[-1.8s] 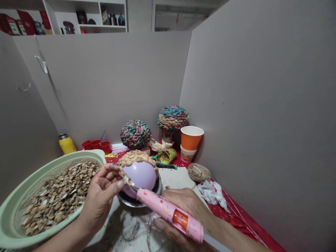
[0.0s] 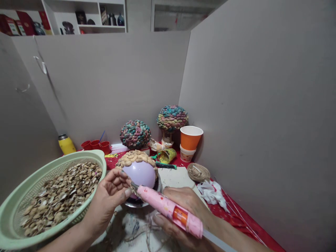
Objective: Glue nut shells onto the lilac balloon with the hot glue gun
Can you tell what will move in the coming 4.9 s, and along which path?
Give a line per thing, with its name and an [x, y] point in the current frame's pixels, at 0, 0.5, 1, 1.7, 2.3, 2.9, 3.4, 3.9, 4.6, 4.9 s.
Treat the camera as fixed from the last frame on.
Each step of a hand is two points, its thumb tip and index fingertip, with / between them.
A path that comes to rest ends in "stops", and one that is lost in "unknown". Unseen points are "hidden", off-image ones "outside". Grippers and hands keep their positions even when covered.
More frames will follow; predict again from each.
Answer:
pink hot glue gun: [169, 209] [168, 210] [168, 211] [167, 212] [167, 212] [167, 211] [167, 211] [179, 200] [178, 176] [178, 178]
nut shell: [133, 189] [132, 186] [130, 183] [128, 181] [127, 180] [127, 180] [126, 180] [124, 178] stops
left hand: [132, 189]/[125, 179] [130, 187]/[123, 178] [129, 184]/[122, 175] [127, 181]/[120, 175] [126, 180]/[119, 174] [124, 179]/[118, 173] [122, 178]/[116, 172] [119, 177]/[113, 170] stops
right hand: [154, 214]/[168, 220] [154, 216]/[170, 221] [155, 217]/[169, 221] [153, 218]/[169, 220] [153, 219]/[166, 219] [153, 218]/[167, 219] [152, 214]/[166, 217] [162, 201]/[171, 207] [183, 182]/[184, 176] [184, 186]/[184, 177]

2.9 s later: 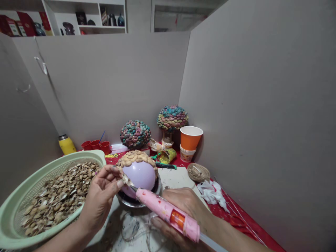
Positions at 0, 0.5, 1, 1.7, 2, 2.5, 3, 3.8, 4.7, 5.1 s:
pink hot glue gun: [166, 211] [166, 211] [179, 200] [178, 176] [178, 178] [179, 183] [181, 187] stops
nut shell: [127, 180] [125, 180] [123, 179] [122, 178] [123, 179] [123, 179] [124, 179] [125, 180] [120, 177] [109, 170]
small yellow-green cup: [166, 156] [166, 156] [166, 156] [166, 156] [166, 156] [166, 156] [166, 156] [168, 155] [172, 153] [172, 152]
left hand: [124, 179]/[118, 173] [122, 178]/[116, 172] [119, 177]/[113, 170] [118, 176]/[112, 170] [117, 176]/[112, 170] [117, 176]/[112, 170] [119, 177]/[114, 170] [120, 178]/[115, 170] [113, 175]/[109, 170] [104, 169]/[99, 165]
right hand: [153, 218]/[167, 219] [152, 214]/[166, 217] [161, 201]/[170, 207] [183, 182]/[184, 177] [184, 186]/[184, 177] [183, 189]/[187, 181] [173, 161]/[176, 159] [170, 155]/[170, 151] [174, 150]/[175, 147] [142, 165]/[142, 145]

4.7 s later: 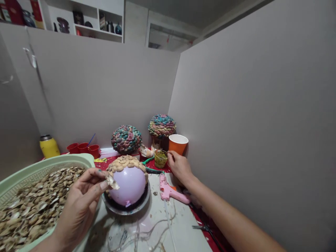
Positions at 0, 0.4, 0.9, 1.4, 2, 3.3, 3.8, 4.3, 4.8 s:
nut shell: [113, 183] [102, 175] [100, 177] [102, 177] [99, 177] [131, 193] [129, 191] [128, 190] hidden
lilac balloon partly covered with shells: [127, 181] [126, 181] [123, 187] [122, 188] [131, 181] [141, 187] stops
left hand: [106, 180]/[101, 174] [98, 173]/[92, 170] [97, 174]/[90, 172] [97, 174]/[91, 171] [95, 175]/[90, 172] [127, 213]/[142, 216] [125, 208]/[142, 213] [128, 209]/[140, 209] [119, 208]/[130, 199]
right hand: [163, 156]/[164, 153] [134, 170]/[134, 150] [134, 166]/[128, 159] [135, 177]/[128, 161] [151, 174]/[146, 156] [166, 193]/[151, 160] [166, 196]/[152, 160] [165, 196]/[153, 160] [167, 189]/[153, 159]

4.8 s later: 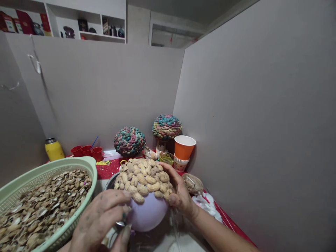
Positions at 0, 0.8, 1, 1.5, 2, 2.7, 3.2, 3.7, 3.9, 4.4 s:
lilac balloon partly covered with shells: [144, 194] [136, 188] [134, 189] [135, 194] [136, 194] [137, 194] stops
left hand: [118, 220]/[129, 212] [120, 170]/[120, 162] [119, 173]/[119, 165] [127, 185]/[124, 170] [130, 188]/[127, 171] [131, 189]/[128, 172] [131, 189]/[128, 172] [129, 189]/[127, 172] stops
right hand: [173, 200]/[157, 163] [154, 172]/[149, 160] [151, 175]/[146, 166] [149, 202]/[141, 199] [147, 203]/[139, 199] [146, 205]/[140, 201] [148, 205]/[141, 200] [156, 197]/[150, 188] [149, 207]/[148, 170] [149, 203]/[146, 168]

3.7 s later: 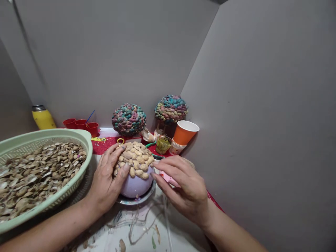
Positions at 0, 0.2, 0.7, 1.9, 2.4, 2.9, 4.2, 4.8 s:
right hand: [156, 175]/[151, 166] [146, 183]/[149, 148] [146, 180]/[145, 146] [146, 179]/[143, 149] [146, 180]/[142, 149] [146, 179]/[143, 148] [147, 185]/[140, 179] [144, 192]/[136, 171]

